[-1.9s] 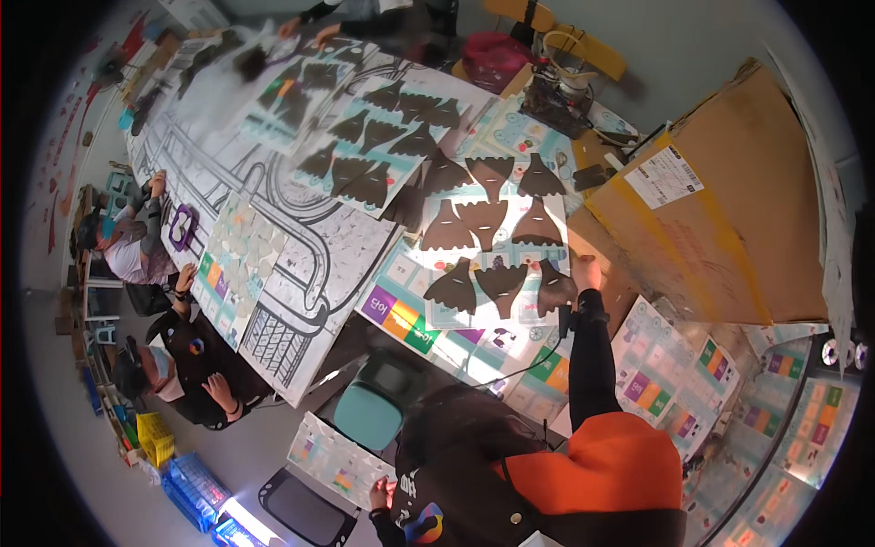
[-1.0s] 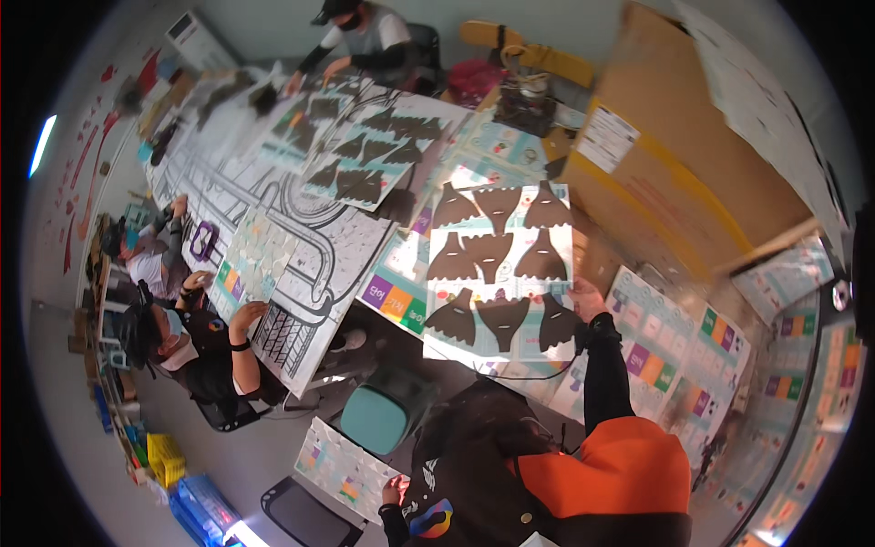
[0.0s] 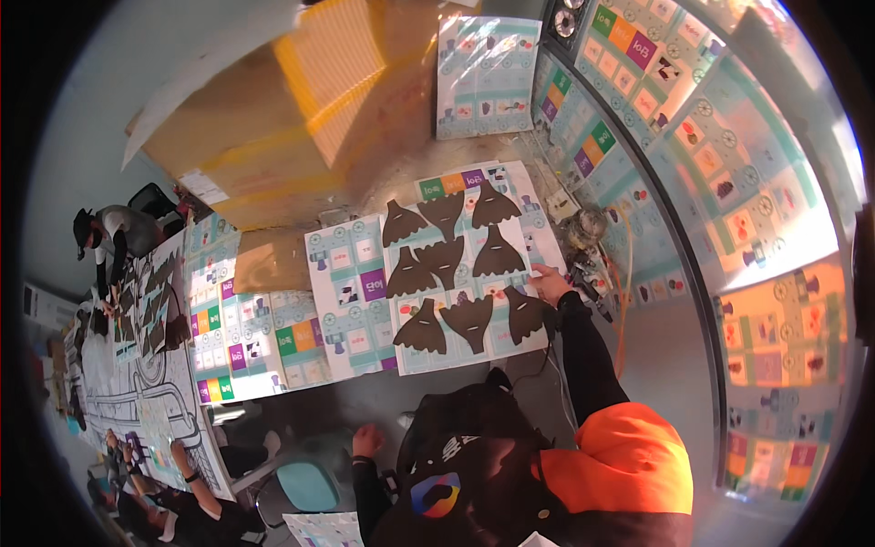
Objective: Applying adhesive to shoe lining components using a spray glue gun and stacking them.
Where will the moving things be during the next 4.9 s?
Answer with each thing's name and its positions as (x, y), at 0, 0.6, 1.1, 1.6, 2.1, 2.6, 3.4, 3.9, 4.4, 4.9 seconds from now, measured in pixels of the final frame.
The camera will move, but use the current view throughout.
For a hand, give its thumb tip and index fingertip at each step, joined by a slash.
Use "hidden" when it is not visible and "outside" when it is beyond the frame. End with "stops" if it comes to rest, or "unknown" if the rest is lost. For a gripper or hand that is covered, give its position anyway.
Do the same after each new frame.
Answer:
spray glue gun: (588, 287) (588, 287) (582, 276) (542, 279) (533, 283) (533, 287) (498, 308) (495, 305) (454, 303) (463, 305)
left hand: (369, 423)/(375, 427) (454, 353)/(445, 341) (512, 306)/(509, 275) (502, 309)/(502, 277) (502, 311)/(501, 278) (500, 310)/(499, 278) (458, 314)/(461, 293) (453, 314)/(457, 292) (419, 326)/(432, 296) (421, 325)/(433, 295)
right hand: (527, 280)/(523, 270) (550, 271)/(552, 257) (584, 294)/(586, 273) (550, 299)/(543, 295) (538, 297)/(533, 295) (539, 301)/(533, 299) (507, 324)/(502, 317) (503, 324)/(497, 318) (462, 320)/(464, 315) (470, 321)/(469, 315)

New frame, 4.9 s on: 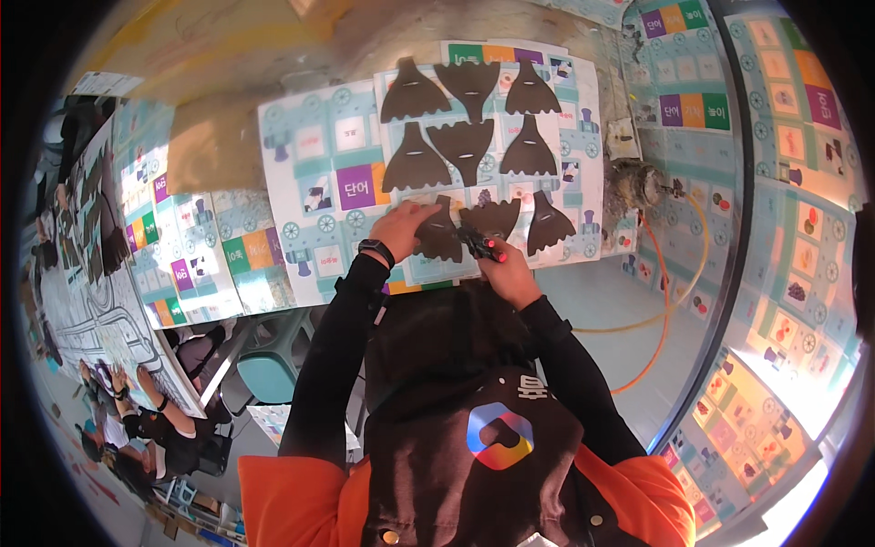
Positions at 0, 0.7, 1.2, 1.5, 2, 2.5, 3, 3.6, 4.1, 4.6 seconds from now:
spray glue gun: (481, 245) (566, 166) (565, 165) (546, 171) (495, 176) (497, 177) (451, 171) (463, 166) (578, 95) (568, 100)
left hand: (414, 241)/(437, 206) (499, 172)/(519, 134) (497, 174)/(520, 133) (469, 154)/(476, 125) (436, 171)/(444, 136) (435, 171)/(444, 135) (399, 182)/(412, 143) (407, 177)/(419, 142) (508, 114)/(519, 78) (506, 116)/(516, 79)
right hand: (482, 261)/(480, 247) (561, 184)/(556, 179) (563, 180)/(556, 178) (549, 189)/(539, 180) (496, 190)/(493, 187) (501, 194)/(495, 189) (453, 185)/(448, 179) (463, 182)/(457, 176) (577, 111)/(570, 109) (567, 115)/(562, 115)

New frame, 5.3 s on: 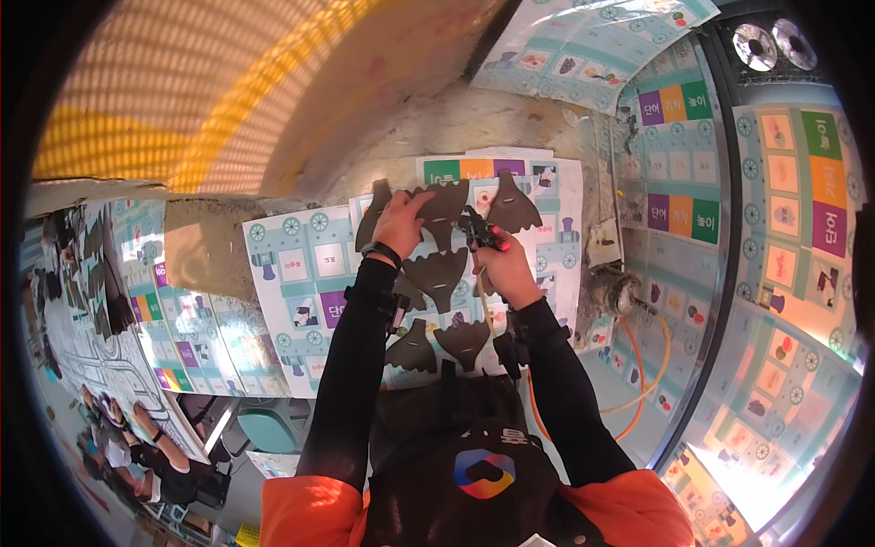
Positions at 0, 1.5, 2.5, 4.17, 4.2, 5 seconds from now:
printed sheet with nine brown lining pieces: (446, 278) (446, 278) (446, 278) (263, 345) (255, 350) (195, 311)
spray glue gun: (481, 234) (419, 230) (584, 331) (585, 345) stops
left hand: (420, 220)/(432, 194) (372, 229)/(362, 196) (299, 397)/(289, 391) (334, 452)/(333, 447) (333, 454)/(332, 449) (158, 352)/(143, 357)
right hand: (480, 250)/(474, 244) (418, 243)/(417, 236) (574, 330)/(585, 322) (355, 366)/(345, 340) (342, 367)/(331, 341) (260, 315)/(251, 294)

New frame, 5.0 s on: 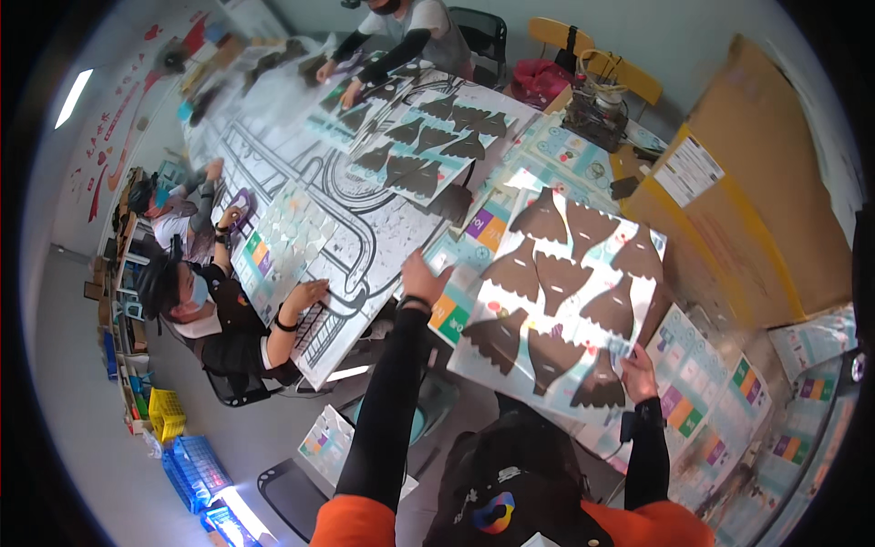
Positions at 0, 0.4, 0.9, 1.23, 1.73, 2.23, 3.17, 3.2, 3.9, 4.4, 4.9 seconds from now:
printed sheet with nine brown lining pieces: (563, 298) (569, 302) (569, 299) (568, 290) (536, 250) (527, 212) (535, 201) stops
stack of dark brown strips: (451, 204) (458, 198) (458, 202) (471, 206) (394, 274) (370, 375) (564, 425) (573, 425) (606, 414) (616, 418) (664, 437)
stack of dark brown strips: hidden hidden hidden hidden hidden hidden hidden hidden hidden (628, 398) (668, 425)
left hand: (450, 269)/(419, 249) (478, 217)/(439, 197) (462, 219)/(439, 203) (470, 226)/(454, 213) (399, 292)/(391, 288) (376, 386)/(371, 379) (549, 420)/(557, 406) (556, 417)/(565, 404) (578, 415)/(587, 394) (587, 410)/(594, 390) (648, 428)/(656, 415)
right hand: (621, 359)/(623, 339) (623, 381)/(624, 363) (618, 382)/(621, 364) (621, 372)/(621, 357) (584, 326)/(586, 310) (565, 273)/(567, 262) (568, 429)/(569, 415) (576, 426)/(578, 415) (601, 418)/(607, 408) (630, 410)/(632, 403) (667, 439)/(672, 428)

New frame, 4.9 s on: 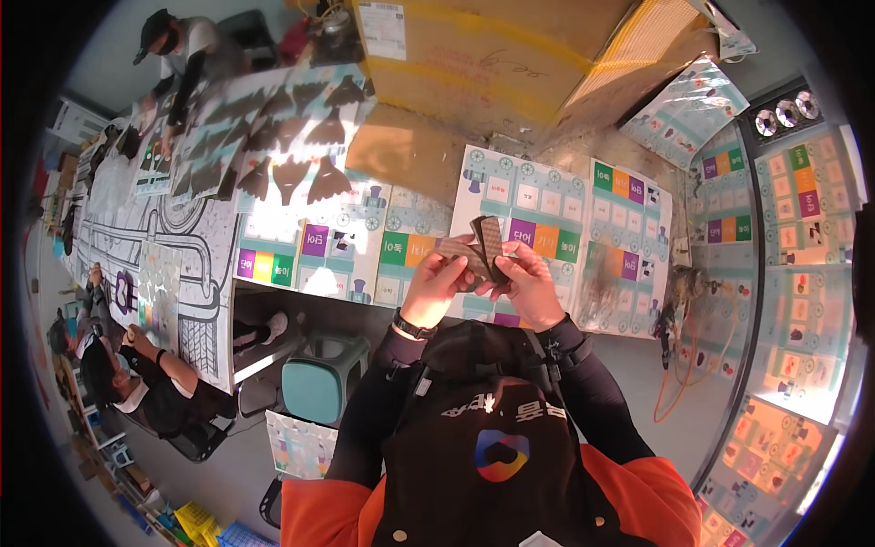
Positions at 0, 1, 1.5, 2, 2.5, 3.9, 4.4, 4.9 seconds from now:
stack of dark brown strips: (461, 254) (460, 280) (454, 282) (477, 285) (456, 280) stops
stack of dark brown strips: (491, 248) (544, 261) (546, 278) (504, 286) (538, 283) (527, 298) (526, 298) (509, 291)
left hand: (466, 260)/(473, 245) (447, 285)/(445, 263) (438, 257)/(442, 249) (484, 271)/(490, 264) (438, 294)/(428, 280) (447, 298)/(446, 285) (447, 295)/(449, 284) (491, 290)/(493, 284)
right hand: (501, 262)/(500, 249) (550, 274)/(547, 259) (555, 291)/(550, 277) (510, 283)/(498, 279) (543, 290)/(537, 286) (533, 305)/(528, 299) (533, 305)/(527, 300) (517, 294)/(509, 287)

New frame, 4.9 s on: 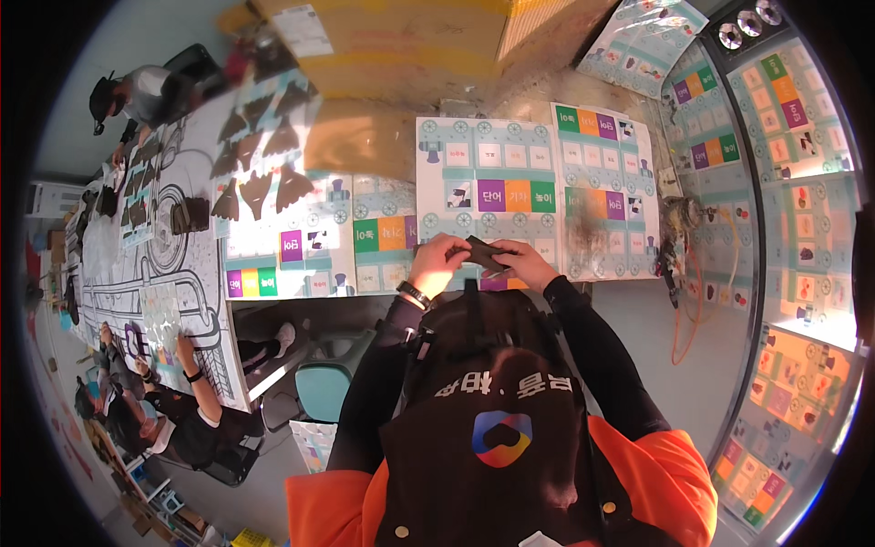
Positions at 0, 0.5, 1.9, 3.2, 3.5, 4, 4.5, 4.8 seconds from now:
stack of dark brown strips: (487, 254) (501, 258) (498, 253) (503, 251) (501, 248) (522, 260) (506, 269) (505, 295)
left hand: (467, 257)/(468, 251) (491, 268)/(497, 249) (490, 263)/(481, 233) (493, 262)/(494, 243) (495, 259)/(486, 233) (509, 269)/(506, 257) (489, 272)/(484, 258) (488, 299)/(483, 288)
right hand: (496, 256)/(487, 251) (508, 269)/(505, 252) (509, 267)/(500, 244) (519, 260)/(515, 242) (516, 259)/(511, 242) (537, 262)/(528, 250) (516, 287)/(524, 271) (513, 311)/(518, 299)

